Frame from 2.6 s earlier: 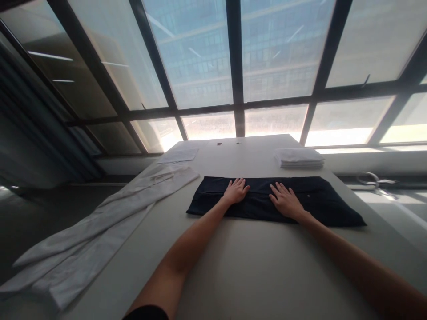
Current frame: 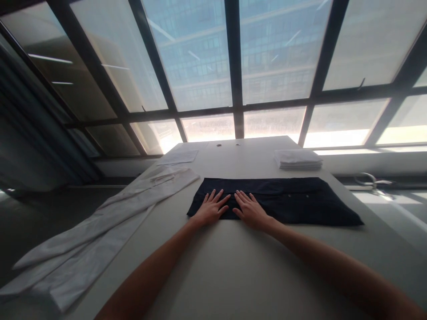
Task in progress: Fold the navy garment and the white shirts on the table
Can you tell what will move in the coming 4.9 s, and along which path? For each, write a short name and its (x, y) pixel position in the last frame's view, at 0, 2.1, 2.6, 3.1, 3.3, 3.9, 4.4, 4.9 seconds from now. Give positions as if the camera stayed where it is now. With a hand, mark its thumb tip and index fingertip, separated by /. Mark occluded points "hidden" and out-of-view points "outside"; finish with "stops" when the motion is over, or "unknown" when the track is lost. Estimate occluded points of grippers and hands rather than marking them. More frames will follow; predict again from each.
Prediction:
navy garment: (264, 199) (254, 198) (256, 198) (254, 197) (249, 196) (248, 197) (244, 197) (244, 197)
left hand: (227, 208)/(230, 196) (280, 192)/(278, 183) (289, 198)/(288, 188) (275, 178)/(277, 174) (268, 175)/(272, 176) (273, 187)/(266, 173) (300, 223)/(306, 208) (299, 234)/(310, 222)
right hand: (233, 209)/(233, 195) (336, 191)/(332, 190) (333, 192)/(327, 192) (302, 178)/(298, 173) (279, 184)/(278, 181) (284, 190)/(283, 181) (291, 189)/(286, 180) (276, 183)/(274, 176)

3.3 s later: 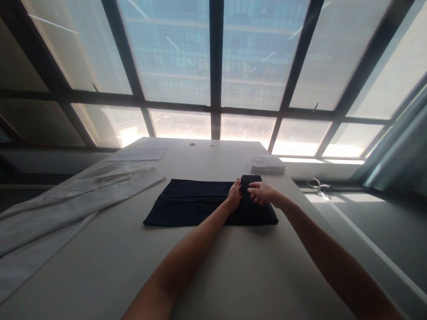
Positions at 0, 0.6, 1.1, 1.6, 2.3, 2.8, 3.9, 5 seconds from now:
left hand: (240, 179)/(244, 180) (244, 191)/(239, 177) (265, 225)/(272, 211) (264, 236)/(274, 224) (268, 240)/(276, 236) (245, 202)/(247, 193) (169, 200)/(164, 195) (188, 187)/(188, 183)
right hand: (250, 189)/(249, 185) (254, 194)/(254, 185) (260, 193)/(256, 185) (247, 187)/(246, 180) (240, 187)/(238, 180) (240, 192)/(236, 184) stops

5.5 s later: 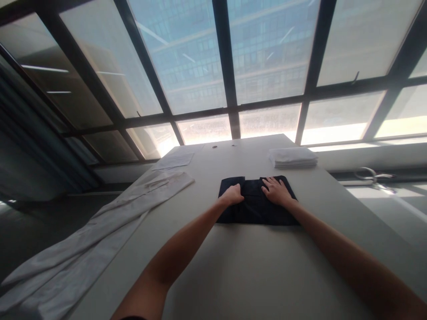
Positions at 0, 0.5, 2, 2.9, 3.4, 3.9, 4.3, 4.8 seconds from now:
navy garment: (254, 202) (256, 200) (256, 200) (256, 200) (256, 200) (256, 200) (256, 199) (240, 201)
left hand: (248, 198)/(248, 191) (246, 196)/(245, 188) (253, 228)/(257, 208) (240, 188)/(240, 181) (254, 197)/(252, 188) (262, 203)/(262, 191) (255, 194)/(252, 186) (232, 177)/(241, 180)
right hand: (263, 187)/(263, 180) (263, 187)/(263, 180) (257, 189)/(252, 181) (247, 201)/(241, 193) (278, 171)/(275, 176) unknown

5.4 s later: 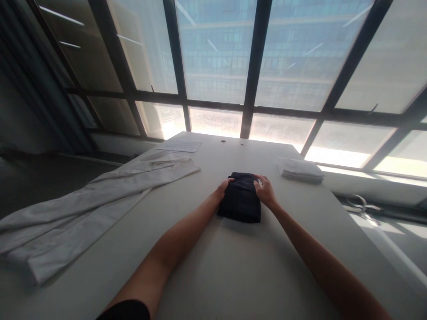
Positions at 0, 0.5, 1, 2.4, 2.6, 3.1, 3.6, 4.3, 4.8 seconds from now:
navy garment: (241, 196) (239, 198) (240, 200) (238, 199) (239, 197) (245, 192) (253, 189) (258, 192) (260, 193)
left hand: (235, 180)/(242, 184) (234, 182)/(234, 180) (241, 190)/(243, 184) (230, 183)/(233, 177) (230, 183)/(233, 178) (217, 176)/(221, 173) (232, 181)/(232, 182) (238, 194)/(233, 194) (239, 194)/(235, 194)
right hand: (255, 181)/(252, 175) (247, 189)/(248, 182) (248, 192)/(249, 183) (253, 181)/(253, 174) (238, 216)/(231, 200) (265, 205)/(254, 206) (256, 205)/(251, 194) (278, 193)/(280, 194) (278, 191)/(277, 190)

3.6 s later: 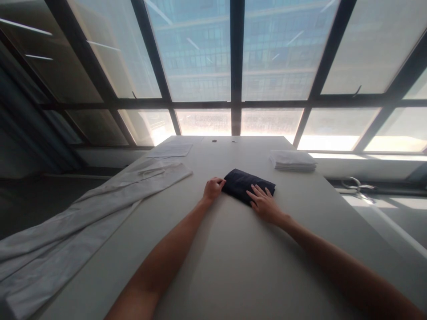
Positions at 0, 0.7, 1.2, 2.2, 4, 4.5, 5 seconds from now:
navy garment: (248, 187) (253, 189) (256, 189) (261, 178) (293, 152) (295, 144) (294, 153)
left hand: (225, 181)/(226, 182) (233, 193)/(228, 193) (234, 193)/(230, 194) (238, 185)/(240, 185) (277, 157)/(273, 154) (279, 152)/(275, 148) (274, 160)/(271, 157)
right hand: (252, 202)/(246, 192) (272, 187)/(275, 187) (272, 185)/(271, 185) (277, 176)/(277, 171) unknown

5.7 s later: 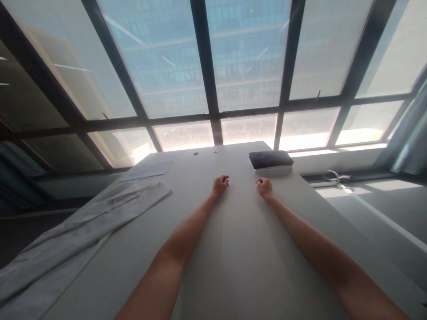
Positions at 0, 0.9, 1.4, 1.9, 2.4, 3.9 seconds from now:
white shirt: (99, 220) (99, 220) (99, 220) (85, 241) (118, 237) (139, 232)
left hand: (228, 180)/(231, 178) (200, 206)/(202, 201) (150, 214)/(151, 207) (120, 221)/(126, 218) (160, 209)/(163, 208) (108, 248)/(118, 236)
right hand: (259, 182)/(256, 183) (213, 205)/(208, 205) (212, 206)/(208, 206) (213, 206)/(209, 206) (212, 205)/(209, 206) (203, 203)/(193, 200)

